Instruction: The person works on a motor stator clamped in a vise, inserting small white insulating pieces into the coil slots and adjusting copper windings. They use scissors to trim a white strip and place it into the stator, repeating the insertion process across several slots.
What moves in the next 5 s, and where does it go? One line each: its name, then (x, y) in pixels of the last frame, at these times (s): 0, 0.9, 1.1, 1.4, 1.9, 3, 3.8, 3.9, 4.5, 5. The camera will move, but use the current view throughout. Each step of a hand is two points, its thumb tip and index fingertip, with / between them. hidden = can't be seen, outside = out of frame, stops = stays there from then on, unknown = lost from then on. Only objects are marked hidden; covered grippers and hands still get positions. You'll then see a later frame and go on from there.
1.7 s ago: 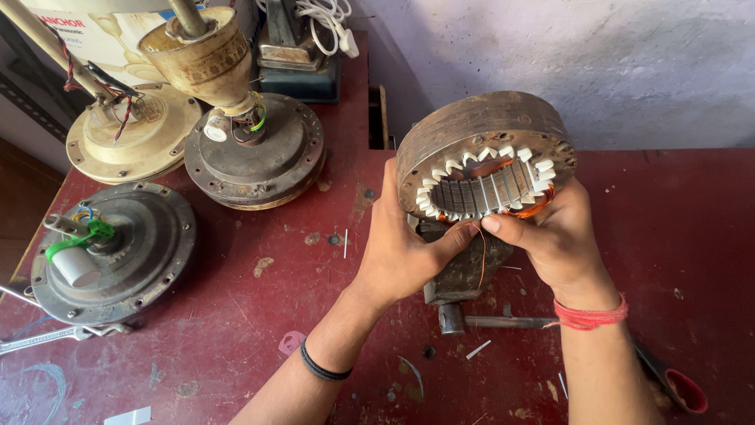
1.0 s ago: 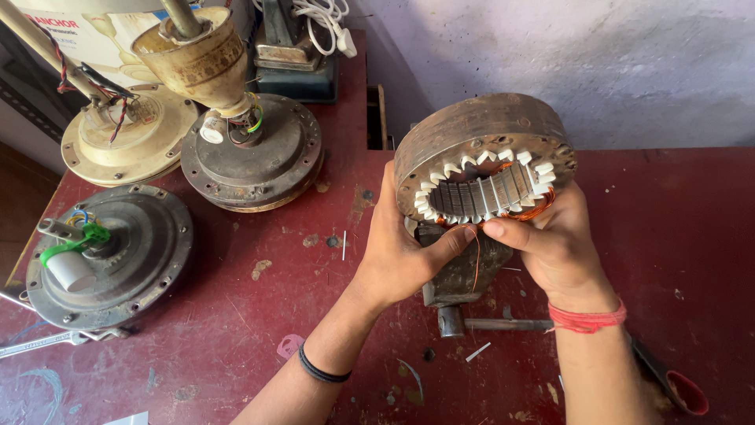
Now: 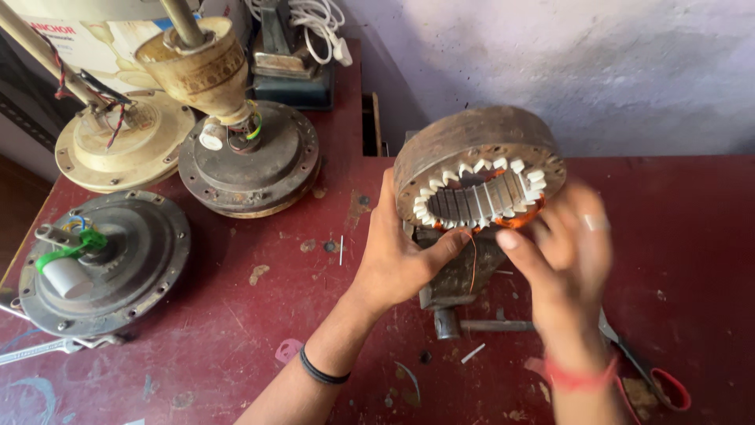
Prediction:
red and black scissors: (625, 352) (625, 352) (625, 352) (625, 352) (625, 352) (581, 399) (521, 398) (515, 391) (502, 378) (663, 354)
white insulating strip: (479, 207) (493, 184) (503, 198) (604, 342) (438, 359) (447, 282) (493, 326) (492, 325) (475, 317) (445, 298)
left hand: (469, 232)/(432, 161) (476, 210)/(447, 140) (486, 215)/(451, 138) (359, 282)/(316, 188) (445, 369)/(464, 385) (434, 282)/(440, 280) (516, 349)/(479, 317) (516, 349)/(479, 317) (511, 342)/(472, 309) (417, 301)/(461, 296)
right hand: (499, 235)/(535, 190) (489, 208)/(502, 201) (504, 229)/(518, 223) (654, 390)/(675, 382) (621, 377)/(631, 311) outside/(536, 407) outside/(492, 368) outside/(488, 366) outside/(478, 404) (643, 383)/(694, 377)

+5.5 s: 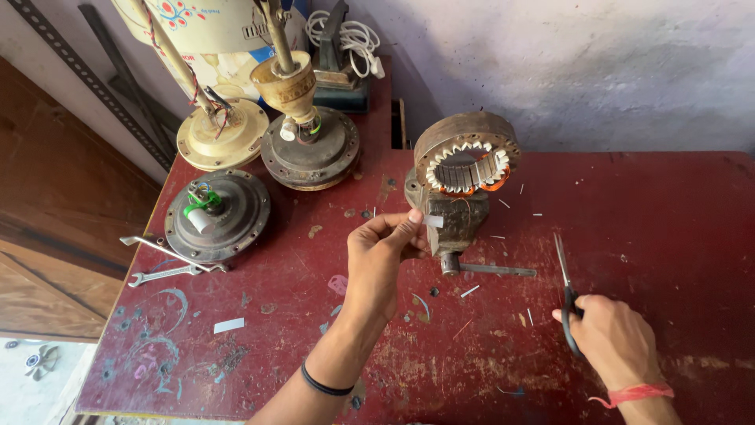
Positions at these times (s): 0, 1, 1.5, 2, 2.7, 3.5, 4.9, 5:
white insulating strip: (429, 220) (440, 217) (445, 220) (474, 194) (473, 189) (471, 187) (470, 183) (470, 177)
left hand: (414, 215)/(419, 223) (442, 220)/(445, 207) (451, 225)/(451, 221) (454, 189)/(426, 144) (446, 186)/(439, 161) (441, 190)/(439, 160) stops
right hand: (561, 314)/(579, 321) (452, 226)/(459, 217) (461, 234)/(459, 225) (477, 204)/(484, 202) (475, 195)/(480, 197) (466, 198)/(475, 199) (469, 198)/(495, 194) (471, 196)/(513, 177)

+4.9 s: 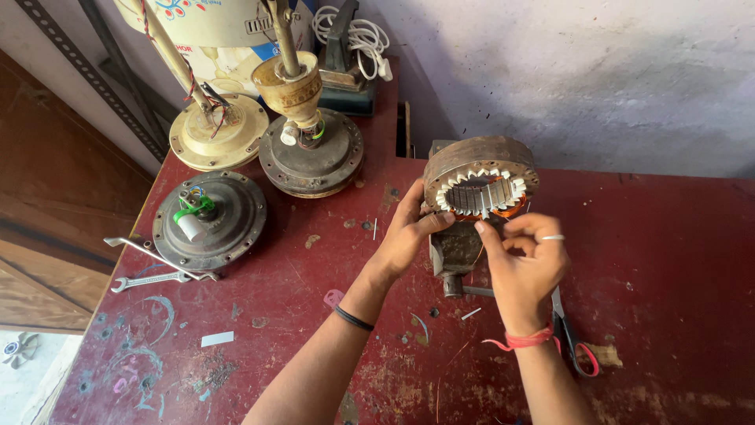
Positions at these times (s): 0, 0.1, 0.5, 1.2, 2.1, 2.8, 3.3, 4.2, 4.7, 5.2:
left hand: (451, 217)/(451, 181) (450, 217)/(449, 180) (450, 217)/(448, 178) (448, 219)/(448, 175) (442, 219)/(447, 178) (423, 278)/(419, 245) (425, 272)/(416, 237) (467, 225)/(447, 175) (462, 227)/(445, 175) (464, 220)/(450, 178)
right hand: (482, 225)/(512, 222) (485, 222)/(533, 207) (484, 219)/(522, 177) (490, 218)/(497, 172) (526, 225)/(525, 196) (485, 282)/(486, 282) (494, 276)/(491, 278) (493, 219)/(493, 224) (499, 215)/(502, 225) (494, 211)/(508, 208)

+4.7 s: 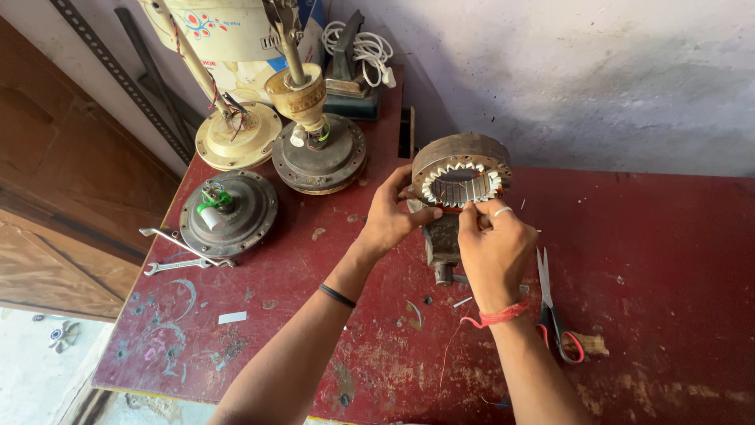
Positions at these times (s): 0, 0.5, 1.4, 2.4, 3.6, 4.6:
white insulating strip: (232, 316) (232, 316) (232, 316) (234, 314) hidden (419, 209)
left hand: (441, 215)/(427, 170) (442, 210)/(431, 172) (409, 220)/(392, 174) (229, 318)/(238, 297) (311, 335)/(312, 326) (421, 215)/(419, 213)
right hand: (469, 203)/(472, 212) (464, 199)/(478, 197) (465, 247)/(482, 226) (538, 303)/(543, 297) (460, 316)/(460, 308) (536, 328)/(548, 313)

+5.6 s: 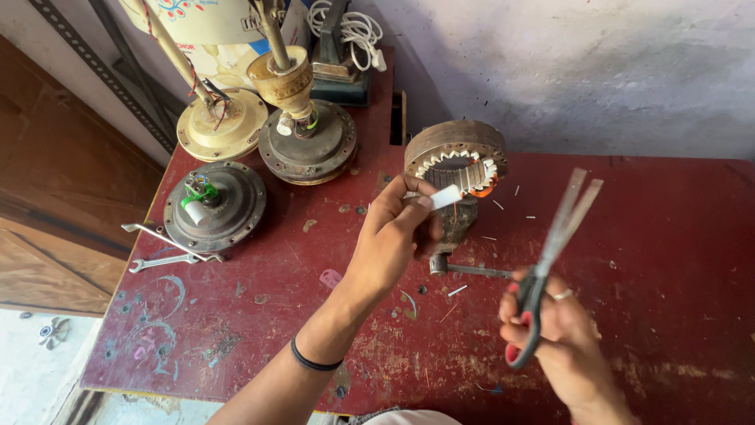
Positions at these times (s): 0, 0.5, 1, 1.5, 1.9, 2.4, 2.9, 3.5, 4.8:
red and black scissors: (543, 269) (461, 262) (460, 264) (462, 263) (463, 262) (458, 266) (455, 270) (563, 290) (564, 295)
white insulating strip: (442, 198) (450, 202) (435, 215) (438, 221) (435, 219) (432, 221) (421, 222) (426, 214) (435, 260)
left hand: (424, 197)/(439, 196) (442, 210)/(446, 209) (433, 215)/(441, 213) (450, 219)/(453, 217) (448, 218)/(451, 221) (445, 217)/(448, 225) (441, 217)/(444, 223) (414, 216)/(422, 214) (436, 270)/(440, 248)
right hand: (508, 333)/(512, 288) (429, 299)/(458, 268) (438, 298)/(457, 269) (440, 300)/(462, 267) (441, 301)/(458, 275) (435, 298)/(453, 278) (435, 298)/(450, 284) (553, 312)/(573, 308) (459, 270)/(449, 256)

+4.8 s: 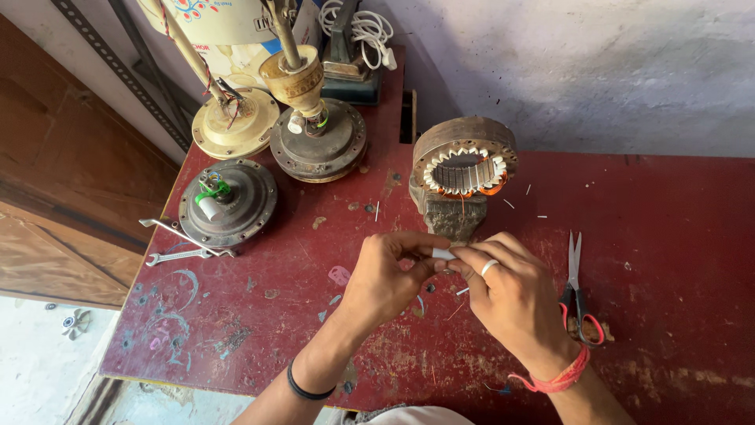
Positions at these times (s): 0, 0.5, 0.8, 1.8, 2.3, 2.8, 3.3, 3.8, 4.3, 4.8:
white insulating strip: (444, 254) (444, 257) (443, 264) (448, 259) (450, 269) (448, 256) (452, 261) (449, 261) (424, 265) (398, 190)
left hand: (444, 263)/(448, 242) (441, 266)/(446, 250) (437, 266)/(445, 258) (437, 256)/(438, 262) (443, 269)/(444, 270) (451, 259)/(448, 250) (432, 260)/(440, 262) (438, 262)/(428, 261) (413, 270)/(410, 270) (401, 183)/(405, 171)
right hand: (467, 265)/(457, 250) (462, 261)/(460, 255) (462, 268)/(457, 265) (457, 261)/(452, 266) (459, 272)/(458, 273) (462, 259)/(454, 256) (460, 261)/(449, 256) (468, 237)/(476, 221) (466, 199)/(471, 192) (468, 191)/(474, 186)

